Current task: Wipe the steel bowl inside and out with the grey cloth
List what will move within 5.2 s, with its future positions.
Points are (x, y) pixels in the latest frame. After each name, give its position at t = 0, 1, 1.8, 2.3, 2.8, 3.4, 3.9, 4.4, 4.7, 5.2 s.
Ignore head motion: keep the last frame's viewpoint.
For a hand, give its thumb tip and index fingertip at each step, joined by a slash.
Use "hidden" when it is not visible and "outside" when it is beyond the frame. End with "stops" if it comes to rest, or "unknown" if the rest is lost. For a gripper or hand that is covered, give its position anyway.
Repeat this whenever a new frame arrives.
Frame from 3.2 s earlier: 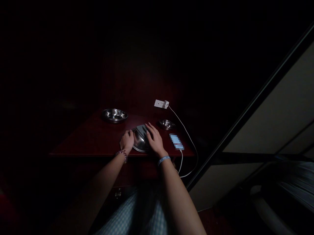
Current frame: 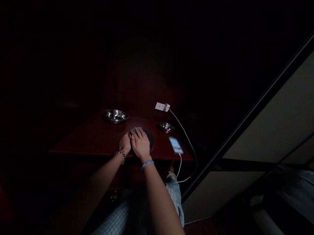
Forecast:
grey cloth: (138, 131) (152, 133) (152, 136) (142, 132) (140, 132) stops
left hand: (130, 134)/(132, 136) (130, 133)/(133, 132) (129, 133)/(131, 134) (128, 133)/(130, 135) (129, 133)/(130, 135) (130, 133)/(131, 135) (133, 128)/(132, 135) stops
right hand: (132, 136)/(131, 131) (155, 133)/(153, 131) (153, 138)/(154, 133) (139, 136)/(139, 130) (135, 139)/(134, 130) stops

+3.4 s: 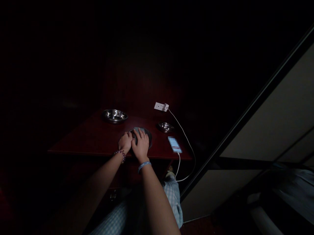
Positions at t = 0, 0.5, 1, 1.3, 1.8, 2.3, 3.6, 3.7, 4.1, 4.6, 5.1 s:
left hand: (129, 132)/(130, 135) (132, 128)/(131, 134) (134, 128)/(132, 134) (134, 128)/(132, 134) (135, 128)/(132, 134) (135, 128)/(132, 134) (135, 130)/(131, 134) stops

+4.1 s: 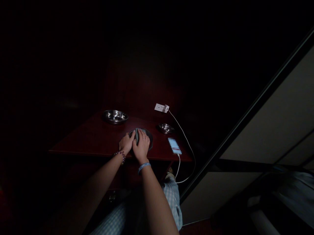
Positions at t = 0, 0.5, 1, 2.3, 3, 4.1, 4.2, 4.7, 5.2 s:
grey cloth: (138, 134) (138, 134) (139, 134) (153, 134) (140, 132) (149, 136) (151, 136) (149, 137) (138, 136)
left hand: (135, 131)/(131, 135) (134, 132)/(131, 135) (135, 132)/(132, 135) (128, 129)/(133, 135) (126, 128)/(132, 136) (130, 132)/(131, 134) stops
right hand: (136, 139)/(138, 130) (136, 140)/(137, 130) (138, 138)/(138, 129) (154, 135)/(153, 133) (134, 137)/(136, 129) (148, 135)/(149, 131) (149, 136)/(152, 133) (146, 137)/(152, 132) (135, 139)/(136, 130)

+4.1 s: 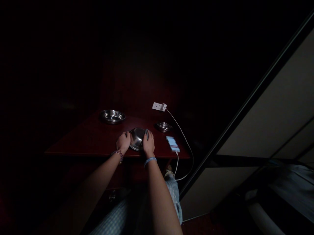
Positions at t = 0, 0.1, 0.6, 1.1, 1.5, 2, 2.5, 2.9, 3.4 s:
grey cloth: (147, 134) (149, 135) (147, 136) (136, 135) (143, 134) (150, 133) (143, 135) (150, 136) (149, 135)
right hand: (146, 134)/(147, 130) (147, 135)/(150, 131) (144, 135)/(150, 131) (132, 137)/(134, 129) (142, 135)/(142, 129) (151, 135)/(150, 131) (143, 135)/(140, 131) (149, 133)/(146, 134) (148, 133)/(144, 133)

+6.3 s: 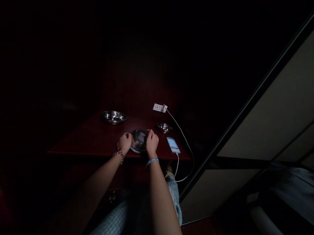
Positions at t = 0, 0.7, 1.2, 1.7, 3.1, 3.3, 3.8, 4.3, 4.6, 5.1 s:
large steel bowl: (139, 141) (139, 142) (140, 141) (139, 140) (138, 140) (138, 140) (140, 139) (140, 141) (139, 139) (135, 136)
grey cloth: (148, 133) (149, 134) (131, 134) (145, 133) (151, 135) (152, 135) (148, 129) (136, 132) (135, 134) (136, 137)
left hand: (129, 133)/(130, 134) (129, 133)/(130, 134) (130, 137)/(130, 140) (129, 133)/(130, 135) (127, 133)/(130, 134) (128, 133)/(131, 134) (129, 131)/(133, 136) (128, 134)/(132, 137) (127, 134)/(130, 136) (122, 131)/(128, 135)
right hand: (151, 131)/(146, 131) (152, 132)/(148, 131) (131, 137)/(128, 132) (147, 134)/(146, 130) (149, 137)/(151, 134) (150, 135)/(151, 133) (147, 130)/(148, 125) (133, 135)/(132, 130) (133, 141)/(130, 132) (130, 146)/(129, 135)

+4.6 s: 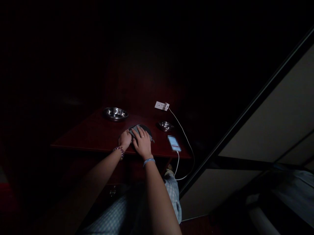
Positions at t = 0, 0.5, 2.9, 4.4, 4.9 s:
grey cloth: (136, 131) (137, 134) (156, 132) (151, 135) (156, 140)
left hand: (128, 131)/(132, 133) (123, 128)/(130, 132) (121, 125)/(126, 129) (122, 125)/(127, 130) (127, 125)/(130, 130)
right hand: (134, 138)/(132, 129) (131, 142)/(130, 131) (151, 131)/(148, 130) (152, 131)/(150, 131) (155, 134)/(151, 134)

